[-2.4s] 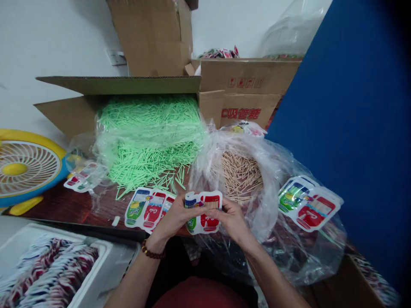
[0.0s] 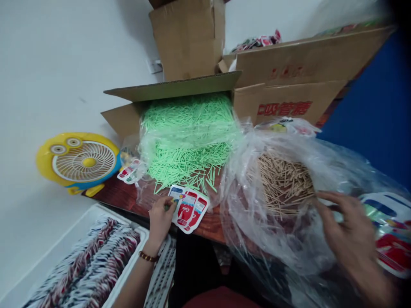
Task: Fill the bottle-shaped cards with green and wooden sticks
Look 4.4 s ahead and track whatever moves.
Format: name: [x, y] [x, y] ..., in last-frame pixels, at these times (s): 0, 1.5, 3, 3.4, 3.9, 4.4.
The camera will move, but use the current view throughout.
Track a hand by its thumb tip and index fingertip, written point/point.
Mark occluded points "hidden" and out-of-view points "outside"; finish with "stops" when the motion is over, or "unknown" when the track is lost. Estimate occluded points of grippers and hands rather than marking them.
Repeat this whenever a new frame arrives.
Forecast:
empty bottle-shaped card: [182, 206] [176, 206] [179, 201] [180, 201] [181, 211] [186, 216]
left hand: [176, 203]/[174, 200] [169, 202]/[171, 204] [173, 198]/[176, 198] [175, 197]/[177, 198] [174, 200]/[175, 198] [183, 205]/[186, 205]
right hand: [320, 205]/[318, 198] [176, 173]/[176, 174] [208, 168]/[207, 167] [208, 175]/[208, 176] [209, 169]/[210, 169] [210, 166]/[210, 165]

